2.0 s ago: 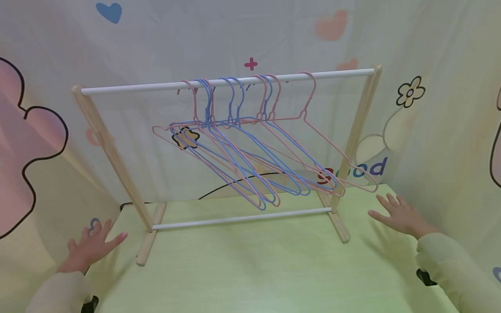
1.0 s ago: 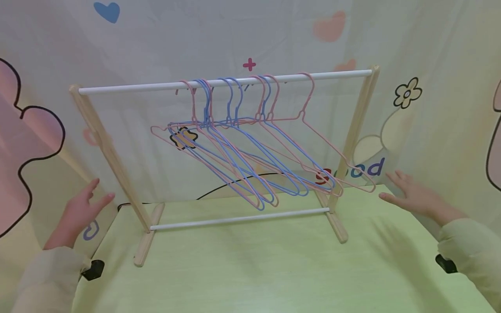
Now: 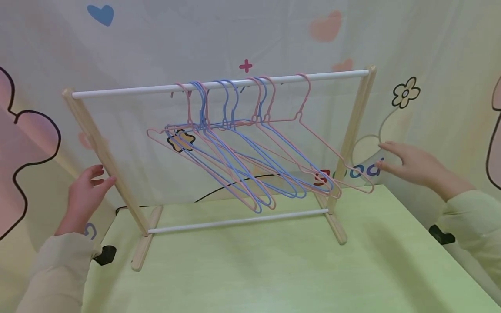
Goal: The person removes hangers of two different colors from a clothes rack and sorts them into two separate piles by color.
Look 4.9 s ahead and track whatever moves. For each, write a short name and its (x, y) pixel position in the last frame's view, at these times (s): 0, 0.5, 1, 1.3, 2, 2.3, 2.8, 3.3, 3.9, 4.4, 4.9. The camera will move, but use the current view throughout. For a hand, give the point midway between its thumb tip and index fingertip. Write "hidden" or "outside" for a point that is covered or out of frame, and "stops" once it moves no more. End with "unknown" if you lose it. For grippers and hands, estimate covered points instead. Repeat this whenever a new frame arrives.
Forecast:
pink wire hanger: (302, 139) (302, 139) (302, 139) (302, 139) (301, 141) (302, 140) (319, 128) (351, 147) (355, 190) (348, 225) (346, 256)
right hand: (370, 155) (353, 147) (336, 148) (328, 148) (325, 154) (328, 153) (346, 144) (383, 158) (387, 195) (379, 226) (381, 250)

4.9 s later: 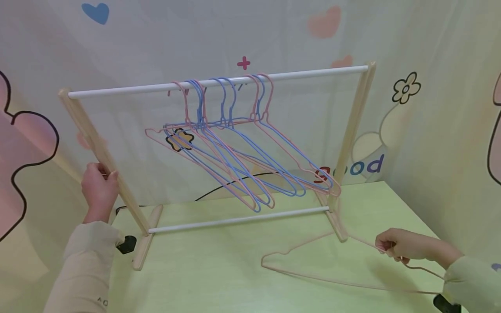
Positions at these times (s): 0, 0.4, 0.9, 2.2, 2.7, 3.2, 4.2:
pink wire hanger: (346, 254) (347, 272) hidden (342, 279) stops
right hand: (381, 247) (385, 258) unknown

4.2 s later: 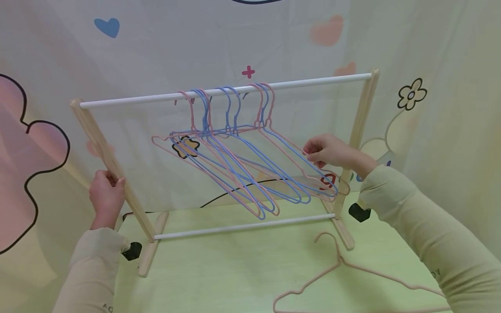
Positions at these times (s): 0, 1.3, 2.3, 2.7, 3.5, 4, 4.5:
pink wire hanger: (276, 150) (364, 148) (382, 209) (373, 235) (350, 274) (350, 282) (350, 284)
right hand: (305, 157) (398, 155) (416, 212) (406, 232) (393, 259) (385, 261) (383, 267)

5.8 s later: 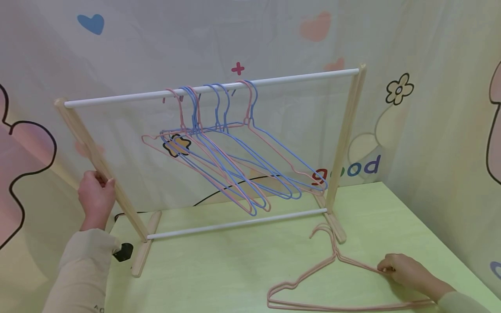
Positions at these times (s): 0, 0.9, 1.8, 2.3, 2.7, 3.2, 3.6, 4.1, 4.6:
blue wire hanger: (258, 145) (258, 145) (259, 147) (273, 129) (294, 132) (319, 149) (324, 172) (313, 192) (295, 209)
right hand: (375, 265) (335, 189) (298, 161) (317, 150) (339, 153) (364, 169) (369, 189) (356, 207) (334, 221)

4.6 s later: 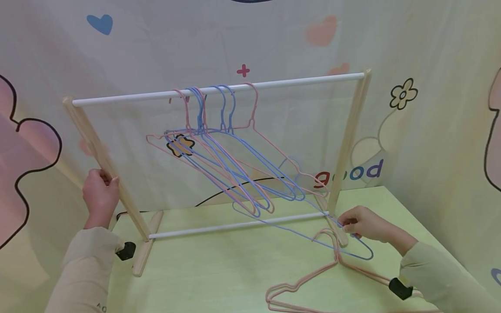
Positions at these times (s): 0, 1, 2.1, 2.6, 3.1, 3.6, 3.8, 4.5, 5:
blue wire hanger: (297, 211) (237, 250) (186, 283) (184, 294) stops
right hand: (337, 224) (287, 251) (240, 276) (236, 283) (235, 286) (240, 266) (245, 256) (265, 197) (281, 152)

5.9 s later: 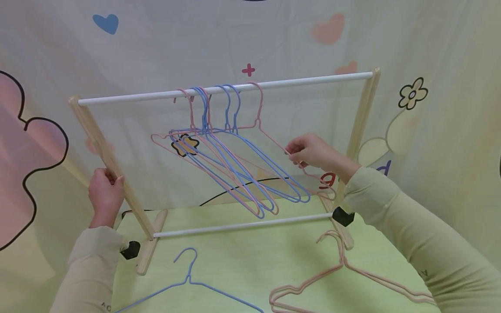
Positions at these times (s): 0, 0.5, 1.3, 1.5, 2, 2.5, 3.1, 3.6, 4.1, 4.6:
pink wire hanger: (261, 150) (273, 136) (320, 143) (332, 150) (350, 173) (356, 200) (352, 235) (351, 259) (357, 272) (353, 279)
right hand: (288, 157) (300, 147) (350, 154) (361, 161) (379, 182) (384, 205) (379, 235) (383, 255) (391, 266) (385, 269)

